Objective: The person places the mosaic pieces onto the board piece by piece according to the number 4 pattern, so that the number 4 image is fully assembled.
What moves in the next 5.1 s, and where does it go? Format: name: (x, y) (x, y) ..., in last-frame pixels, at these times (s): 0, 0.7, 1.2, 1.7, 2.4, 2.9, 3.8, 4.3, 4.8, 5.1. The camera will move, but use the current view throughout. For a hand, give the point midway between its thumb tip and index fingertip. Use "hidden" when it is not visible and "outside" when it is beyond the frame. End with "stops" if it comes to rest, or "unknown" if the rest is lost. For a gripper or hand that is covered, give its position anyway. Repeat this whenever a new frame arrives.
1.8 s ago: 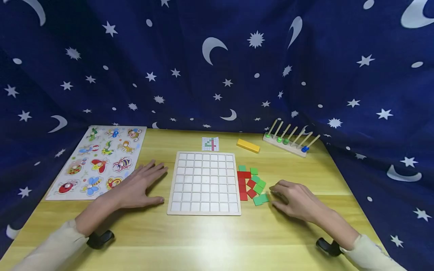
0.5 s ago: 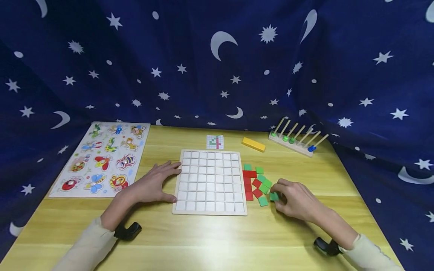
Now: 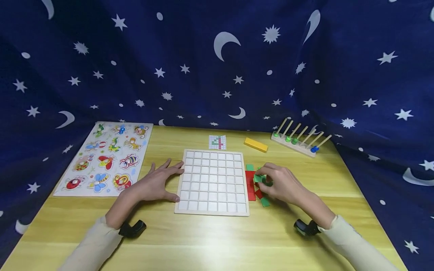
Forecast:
green square tile: (258, 178) (233, 161) (222, 154) stops
green square tile: (250, 167) (250, 167) (250, 167) (250, 167) (250, 167) (250, 167) (248, 160) (237, 158) (223, 159) (218, 161)
right hand: (263, 182) (237, 164) (226, 157) (227, 158) (246, 159) (252, 163) (254, 162) (241, 160) (227, 161) (221, 164)

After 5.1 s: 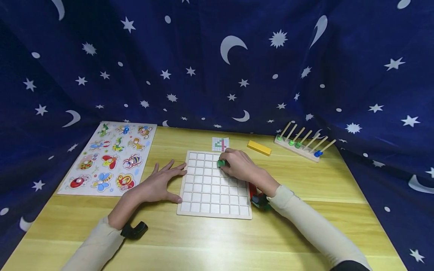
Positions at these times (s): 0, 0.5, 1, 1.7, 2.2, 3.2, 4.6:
light green square tile: hidden hidden hidden (262, 170) (265, 172) (259, 165) (211, 170)
right hand: (224, 166) (220, 168) (226, 163) (260, 166) (269, 175) (264, 168) (214, 173)

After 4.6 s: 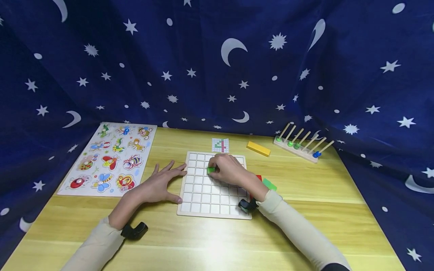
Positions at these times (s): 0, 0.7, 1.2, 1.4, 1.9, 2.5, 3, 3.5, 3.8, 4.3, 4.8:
light green square tile: (273, 187) (273, 187) (273, 187) (273, 187) (273, 187) (275, 185) (273, 179) (249, 177) (237, 177) (220, 177) (205, 178)
right hand: (214, 173) (211, 176) (239, 169) (250, 173) (276, 183) (280, 187) (278, 182) (252, 180) (240, 180) (223, 179) (208, 180)

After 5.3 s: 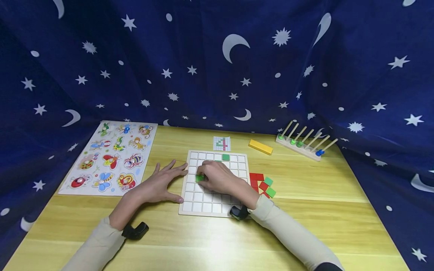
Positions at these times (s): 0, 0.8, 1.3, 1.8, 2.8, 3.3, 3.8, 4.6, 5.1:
green square tile: (269, 181) (269, 181) hidden hidden (271, 179) (257, 177) (234, 179) (209, 186) (200, 187)
right hand: (203, 182) (206, 179) (242, 173) (267, 177) (275, 181) (261, 179) (237, 181) (211, 188) (201, 190)

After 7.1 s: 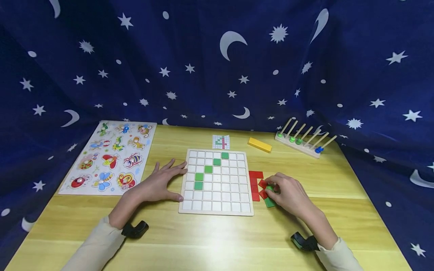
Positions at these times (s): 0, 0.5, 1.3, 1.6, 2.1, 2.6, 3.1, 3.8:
light green square tile: (269, 189) (271, 189) (272, 186) (261, 182) (238, 183) (222, 185) (209, 185) (208, 186)
right hand: (270, 190) (277, 192) (278, 190) (269, 186) (244, 186) (228, 187) (214, 188) (214, 190)

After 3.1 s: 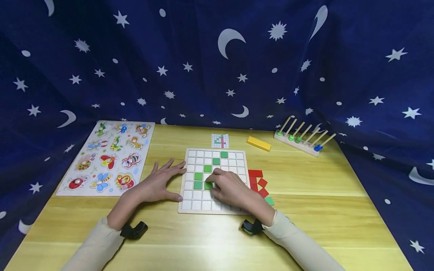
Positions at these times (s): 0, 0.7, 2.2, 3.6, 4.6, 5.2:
green square tile: (269, 200) (269, 200) (269, 202) (240, 192) (217, 186) (217, 186)
right hand: (214, 187) (213, 189) (275, 206) (245, 196) (221, 190) (219, 193)

